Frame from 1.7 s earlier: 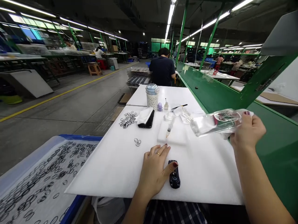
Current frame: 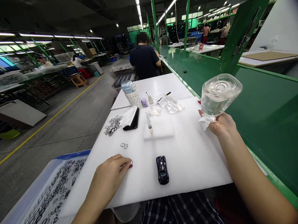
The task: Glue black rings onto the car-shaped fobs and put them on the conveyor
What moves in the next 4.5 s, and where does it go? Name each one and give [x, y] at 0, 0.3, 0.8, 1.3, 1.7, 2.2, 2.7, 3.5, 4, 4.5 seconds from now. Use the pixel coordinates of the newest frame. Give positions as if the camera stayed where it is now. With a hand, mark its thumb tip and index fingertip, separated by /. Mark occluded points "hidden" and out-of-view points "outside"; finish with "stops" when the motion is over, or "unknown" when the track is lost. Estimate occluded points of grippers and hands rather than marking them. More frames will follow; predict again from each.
clear plastic bottle with white cap: [219, 96] [212, 104] [187, 110] stops
white wiping tissue: [206, 121] [246, 89] [213, 96] [209, 132] [167, 165] [140, 182] [158, 167] [170, 171] stops
small black ring: [129, 163] [126, 165] [142, 172] [149, 173] [146, 175] [145, 177] [147, 177] hidden hidden hidden
left hand: [129, 162]/[132, 164] [131, 165]/[129, 164] [143, 172]/[146, 166] [149, 170]/[152, 166] [150, 175]/[152, 169] [150, 177]/[150, 171] [150, 178]/[150, 171] [162, 175]/[163, 163] stops
right hand: [215, 110]/[213, 98] [237, 90]/[239, 84] [221, 80]/[221, 87] [224, 121]/[224, 126] [171, 161]/[177, 162] [160, 179]/[155, 177] [175, 170]/[169, 168] [172, 171]/[170, 168] [171, 171]/[170, 169] [174, 169]/[172, 171]

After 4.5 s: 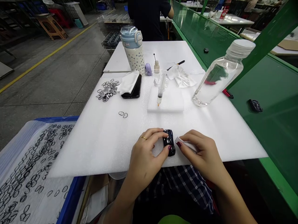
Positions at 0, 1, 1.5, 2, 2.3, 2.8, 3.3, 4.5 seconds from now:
white wiping tissue: [186, 144] [186, 128] [205, 126] stops
black car-shaped fob: [169, 142] [170, 144] [257, 132] [291, 161] outside outside hidden hidden
black car-shaped fob: [255, 106] [255, 106] [255, 106] [272, 119] [228, 109] [168, 153] [171, 145] [173, 143]
glue syringe: [161, 90] [161, 90] [161, 90] [161, 90] [161, 90] [159, 93] [207, 117] [213, 132]
left hand: [167, 146]/[169, 135] [177, 157]/[174, 133] [168, 144]/[164, 131] [167, 144]/[166, 134] [168, 148]/[167, 127] [168, 163]/[170, 142] [176, 149]/[176, 138] [177, 148]/[176, 137]
right hand: [181, 143]/[178, 145] [189, 132]/[186, 127] [245, 137]/[260, 123] [266, 119]/[280, 117] [225, 123]/[229, 107] [157, 97]/[158, 97] [249, 109]/[196, 133] [261, 120]/[212, 147]

